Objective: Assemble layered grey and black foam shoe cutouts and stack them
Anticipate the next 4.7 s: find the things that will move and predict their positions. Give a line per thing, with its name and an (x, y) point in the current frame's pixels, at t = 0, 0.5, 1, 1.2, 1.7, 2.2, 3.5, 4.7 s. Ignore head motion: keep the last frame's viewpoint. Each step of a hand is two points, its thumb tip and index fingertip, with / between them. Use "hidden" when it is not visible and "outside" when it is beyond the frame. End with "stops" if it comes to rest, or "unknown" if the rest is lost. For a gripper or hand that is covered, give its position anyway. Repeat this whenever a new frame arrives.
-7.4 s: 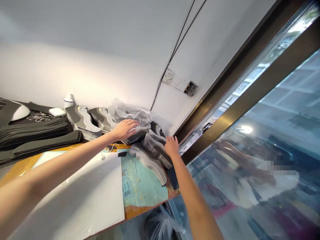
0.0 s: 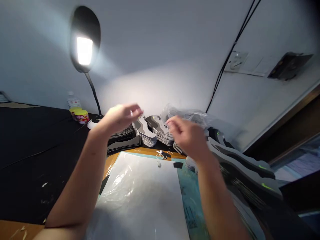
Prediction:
small whitish plastic piece: (159, 165) (156, 160) (160, 137) (160, 136) (158, 128) (162, 126) (165, 129) (163, 133)
right hand: (175, 132)/(171, 133) (158, 166)/(158, 165) (160, 134)/(161, 139) (161, 132)/(160, 136) (162, 128)/(160, 129) (163, 128)/(164, 132) (164, 128)/(167, 132) (163, 132)/(166, 135)

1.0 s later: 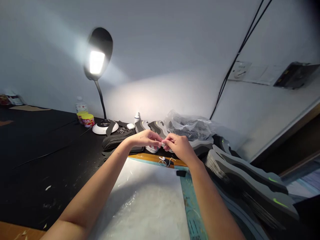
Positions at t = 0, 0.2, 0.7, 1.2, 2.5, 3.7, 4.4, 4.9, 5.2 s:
small whitish plastic piece: (163, 143) (163, 142) (162, 134) (166, 132) (168, 136) (167, 140) (171, 158) (169, 151) (161, 157)
left hand: (163, 145)/(164, 147) (163, 144)/(161, 145) (163, 135)/(161, 137) (165, 133)/(165, 131) (168, 138)/(171, 134) (165, 142)/(166, 138) (171, 161)/(168, 160) (171, 154)/(167, 154) (162, 161)/(161, 159)
right hand: (164, 141)/(165, 146) (165, 139)/(164, 143) (166, 135)/(163, 136) (167, 135)/(167, 139) (168, 135)/(171, 139) (166, 139)/(170, 143) (199, 165)/(199, 161) (197, 182)/(204, 166) (197, 181)/(206, 166)

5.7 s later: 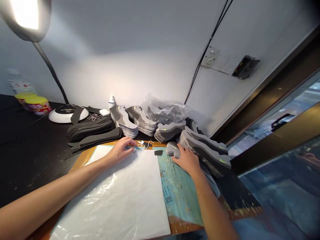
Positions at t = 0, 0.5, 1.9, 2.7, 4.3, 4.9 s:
stack of grey and black foam shoe cutouts: (199, 167) (198, 162) (184, 145) (155, 154) (150, 150) (150, 152)
left hand: (133, 146)/(136, 146) (134, 146)/(136, 147) (167, 143)/(159, 127) (147, 127)/(156, 132) (144, 129)/(148, 130) (143, 127)/(151, 127)

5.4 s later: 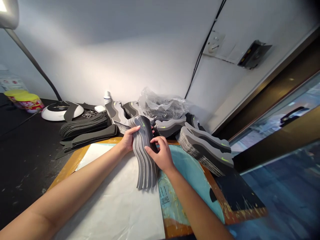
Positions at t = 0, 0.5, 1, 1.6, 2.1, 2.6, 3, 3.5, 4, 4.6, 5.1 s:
stack of grey and black foam shoe cutouts: (145, 152) (149, 158) (149, 161) (150, 160) (151, 160) (150, 161) (150, 160) (150, 160) (150, 163) (151, 158) (149, 158)
right hand: (147, 147)/(152, 141) (143, 150)/(153, 137) (141, 152)/(149, 138) (150, 143)/(152, 137) (154, 142)/(153, 137) (148, 146)/(149, 141) (152, 144)/(148, 143) (151, 146)/(148, 141) (151, 145)/(150, 139) (152, 139)/(154, 134) (161, 138)/(157, 135)

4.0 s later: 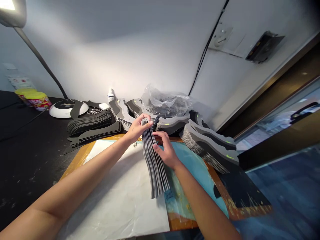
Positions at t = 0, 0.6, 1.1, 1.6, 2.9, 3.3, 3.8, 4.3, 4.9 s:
stack of grey and black foam shoe cutouts: (154, 159) (155, 154) (154, 154) (155, 158) (135, 166) stops
left hand: (153, 122)/(151, 121) (154, 118)/(151, 115) (161, 123)/(155, 120) unknown
right hand: (155, 142)/(154, 135) (156, 135)/(158, 131) (165, 134)/(161, 131) (152, 137)/(156, 138) unknown

